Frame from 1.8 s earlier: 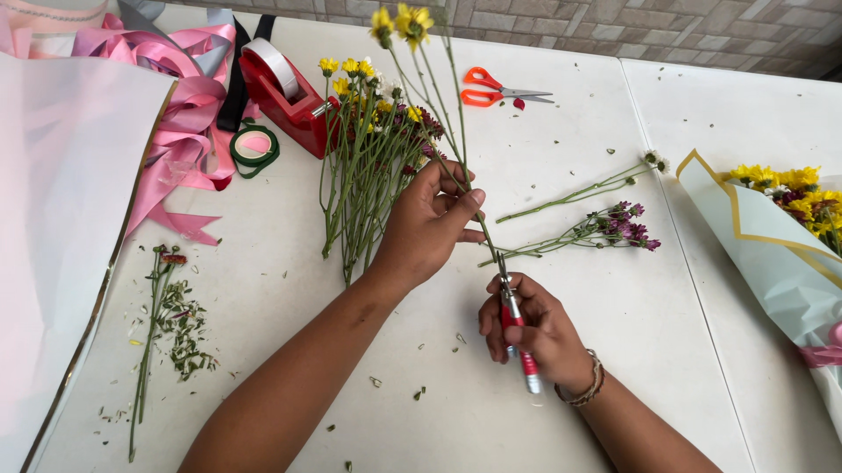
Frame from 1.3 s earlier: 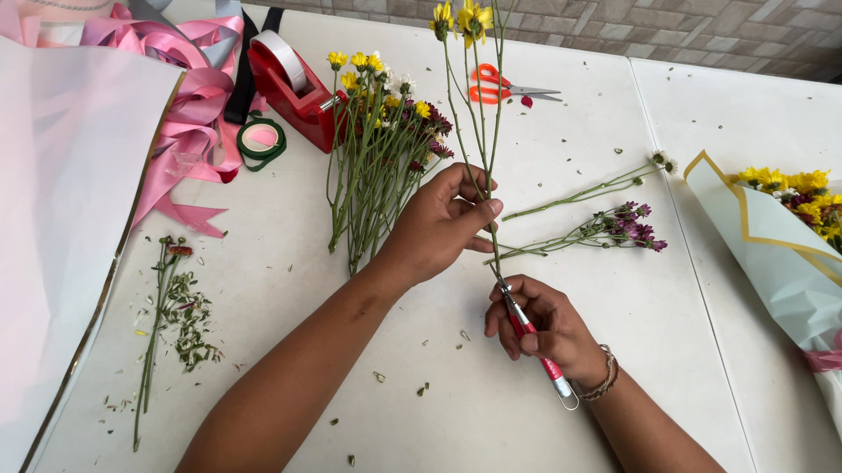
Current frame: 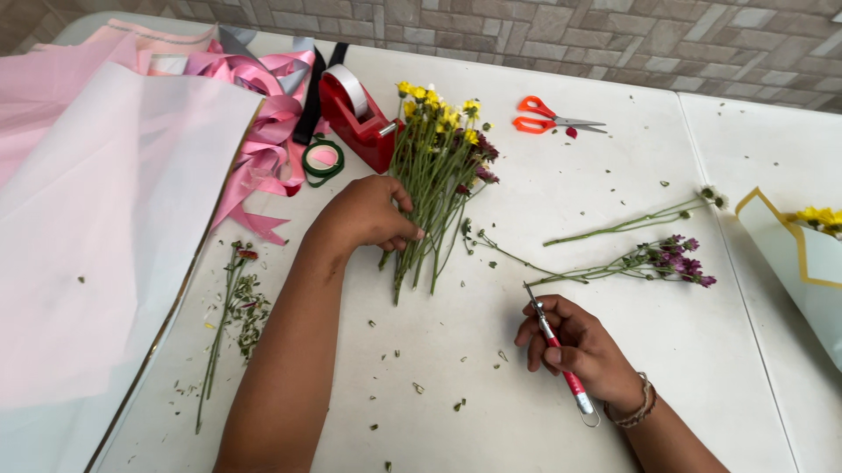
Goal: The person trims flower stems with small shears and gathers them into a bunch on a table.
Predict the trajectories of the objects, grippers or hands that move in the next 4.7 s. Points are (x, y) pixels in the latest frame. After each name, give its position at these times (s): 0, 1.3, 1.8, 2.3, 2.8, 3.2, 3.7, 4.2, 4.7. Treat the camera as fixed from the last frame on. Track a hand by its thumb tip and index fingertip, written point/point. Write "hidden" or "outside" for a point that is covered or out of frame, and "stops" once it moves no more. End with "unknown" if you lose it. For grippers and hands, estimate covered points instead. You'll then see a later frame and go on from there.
red-handled shears: (553, 342) (671, 315) (621, 329) (599, 339) (588, 342) (596, 334) (568, 323) (564, 322) (560, 323)
purple flower stem: (629, 267) (636, 261) (577, 179) (602, 204) (601, 214) (565, 172) (528, 156) stops
left hand: (419, 237)/(408, 217) (549, 289)/(554, 283) (541, 267)/(551, 261) (552, 283)/(558, 288) (552, 290)/(558, 294) (546, 257)/(550, 257) (558, 242)/(560, 241) stops
right hand: (547, 352)/(528, 316) (688, 325)/(606, 290) (689, 367)/(573, 325) (613, 372)/(567, 337) (601, 375)/(565, 334) (603, 358)/(559, 334) (558, 351)/(537, 315) (549, 345)/(537, 314) (541, 342)/(540, 317)

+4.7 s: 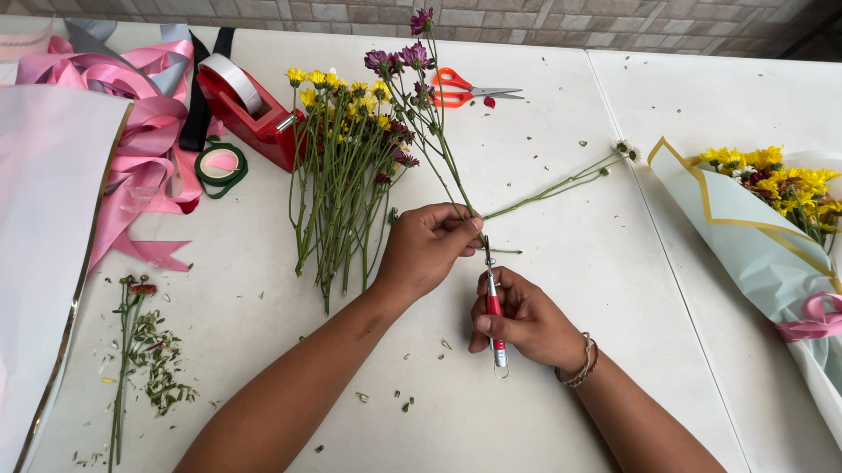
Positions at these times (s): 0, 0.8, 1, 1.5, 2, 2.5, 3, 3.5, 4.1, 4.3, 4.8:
red-handled shears: (493, 305) (510, 307) (516, 309) (515, 309) (514, 309) (513, 316) (532, 274) stops
purple flower stem: (439, 134) (441, 141) (445, 143) (452, 145) (453, 144) (451, 136) (435, 131) (363, 166) (388, 182) (388, 182) hidden
left hand: (476, 224)/(481, 221) (474, 227)/(477, 225) (474, 227)/(475, 227) (474, 233)/(478, 232) (472, 234)/(476, 233) (466, 235)/(472, 233) (411, 226)/(415, 225) (331, 236)/(329, 234) (347, 251)/(335, 261) (348, 234)/(330, 249) (422, 221)/(407, 198)
right hand: (477, 327)/(475, 302) (500, 333)/(485, 300) (505, 334)/(486, 302) (508, 336)/(489, 306) (503, 335)/(486, 308) (507, 340)/(485, 317) (523, 287)/(511, 249) (518, 290)/(505, 253) stops

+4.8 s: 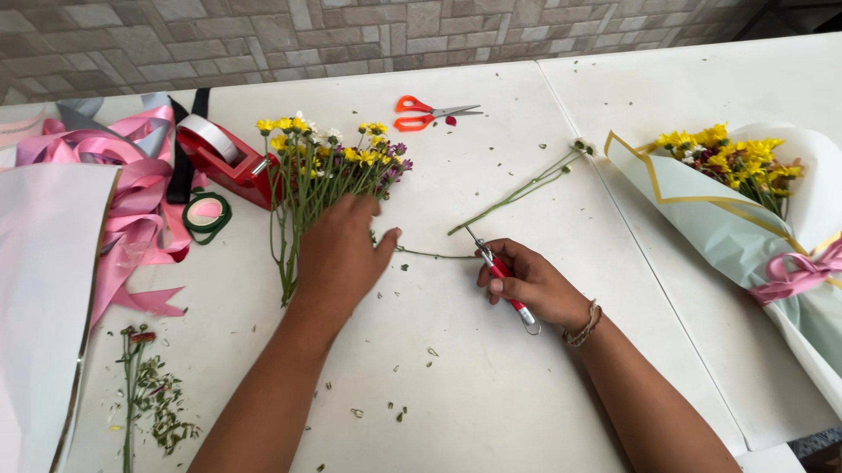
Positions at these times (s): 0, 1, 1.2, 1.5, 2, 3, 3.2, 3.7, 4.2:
red-handled shears: (501, 273) (520, 288) (492, 318) (484, 326) (481, 331) (451, 333) stops
white flower stem: (521, 191) (466, 136) (403, 171) (417, 185) (441, 199) (373, 183) (376, 177) stops
left hand: (391, 238)/(374, 219) (437, 233)/(441, 229) (427, 266)/(431, 264) (423, 283)/(431, 283) (432, 297)/(439, 298) (421, 260)/(426, 255) stops
right hand: (492, 289)/(477, 259) (521, 298)/(485, 266) (500, 341)/(460, 308) (494, 351)/(455, 323) (488, 357)/(454, 326) (451, 353)/(428, 327) stops

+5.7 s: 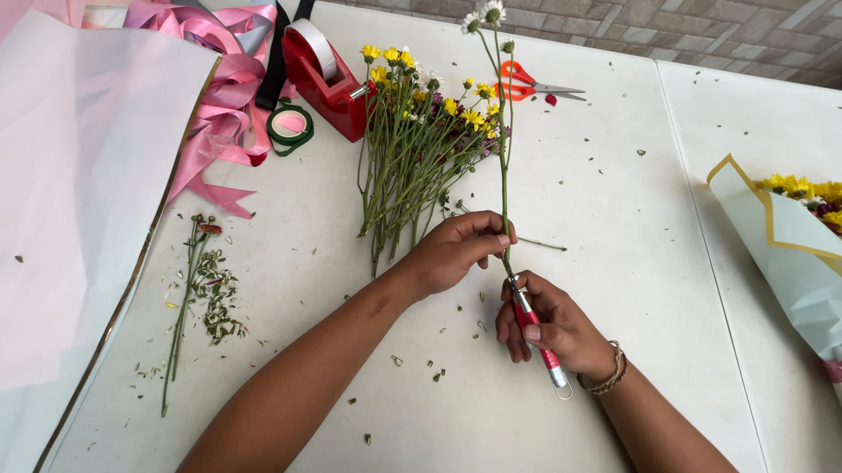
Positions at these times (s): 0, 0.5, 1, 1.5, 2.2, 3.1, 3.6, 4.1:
red-handled shears: (528, 319) (523, 321) (562, 278) (554, 288) (549, 286) (536, 290) (558, 274) (558, 273)
white flower stem: (503, 145) (490, 128) (561, 123) (561, 131) (572, 154) (561, 149) (583, 173) (597, 184)
left hand: (505, 240)/(513, 242) (495, 230)/(504, 233) (503, 256)/(512, 247) (508, 269)/(512, 262) (521, 285)/(520, 278) (522, 284)/(523, 276) (528, 303)/(521, 293) (532, 314)/(528, 304)
right hand: (524, 339)/(497, 306) (517, 338)/(497, 308) (555, 288)/(544, 250) (539, 294)/(538, 253) (529, 297)/(541, 251) (520, 306)/(528, 260) (538, 286)/(556, 243) (539, 281)/(560, 241)

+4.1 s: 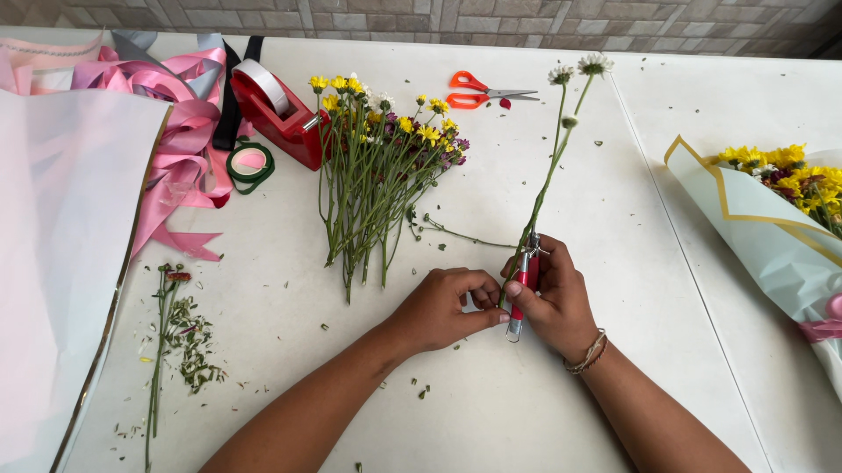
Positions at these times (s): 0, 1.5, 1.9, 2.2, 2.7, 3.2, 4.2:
white flower stem: (545, 184) (522, 185) (509, 186) (494, 176) (490, 173) (493, 173) (495, 166)
left hand: (501, 318)/(496, 309) (502, 321)/(497, 308) (500, 320)/(497, 308) (493, 312)/(492, 301) (496, 310)/(495, 304) (495, 310)/(500, 288) (493, 297)/(485, 285)
right hand: (507, 284)/(524, 242) (496, 300)/(511, 257) (504, 291)/(514, 256) (513, 283)/(524, 243) (496, 301)/(511, 254) (504, 291)/(520, 244) (495, 301)/(511, 250)

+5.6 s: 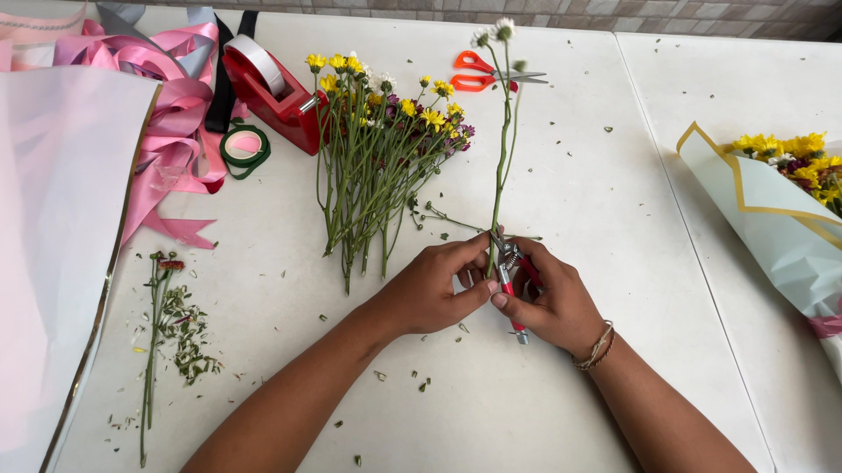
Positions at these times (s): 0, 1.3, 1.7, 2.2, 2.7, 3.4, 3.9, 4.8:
white flower stem: (503, 155) (458, 147) (471, 142) (448, 152) (447, 147) (447, 144) (460, 147) (448, 148)
left hand: (488, 285)/(499, 233) (492, 269)/(489, 260) (493, 266)/(492, 251) (489, 270)/(484, 272) (490, 273)/(475, 279) (483, 266)/(477, 272) (486, 279)/(475, 280) (485, 272)/(471, 280)

